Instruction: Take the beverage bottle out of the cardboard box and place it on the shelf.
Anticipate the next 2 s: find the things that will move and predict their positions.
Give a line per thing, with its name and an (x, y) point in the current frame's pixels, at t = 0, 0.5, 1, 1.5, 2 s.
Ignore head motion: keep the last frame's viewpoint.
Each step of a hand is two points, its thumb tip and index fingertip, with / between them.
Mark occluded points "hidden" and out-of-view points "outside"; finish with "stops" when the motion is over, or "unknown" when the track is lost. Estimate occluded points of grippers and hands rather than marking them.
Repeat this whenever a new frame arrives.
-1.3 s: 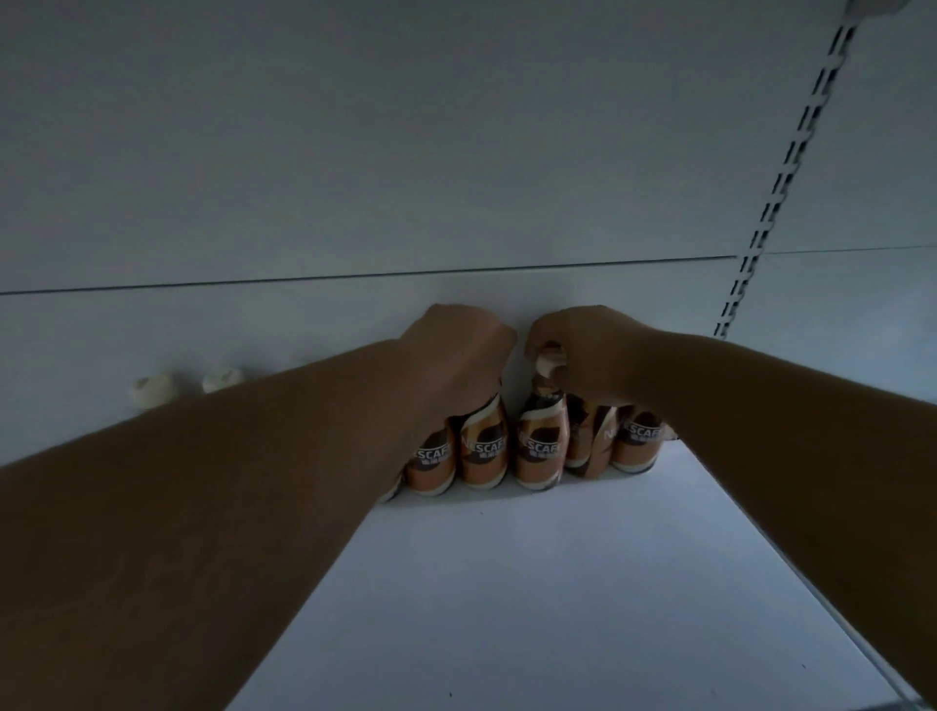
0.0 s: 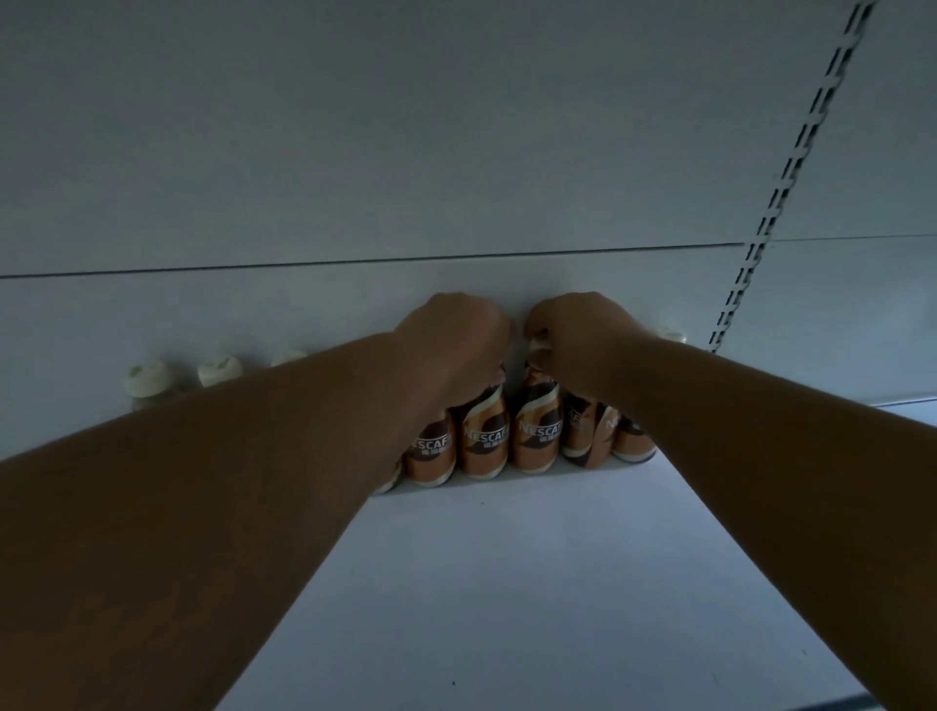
brown Nescafe coffee bottle: (483, 427) (493, 452) stops
brown Nescafe coffee bottle: (589, 428) (589, 428) (618, 420) (613, 424) (604, 421)
brown Nescafe coffee bottle: (634, 437) (634, 437) (674, 406) (678, 418) (663, 411)
left hand: (508, 363)/(503, 341) (562, 346)/(559, 308) (645, 350)/(626, 331) (638, 368)/(626, 344) (626, 353)/(612, 334)
right hand: (538, 341)/(530, 331) (606, 308)/(598, 297) (662, 351)/(649, 323) (652, 352)/(650, 327) (647, 347)/(638, 326)

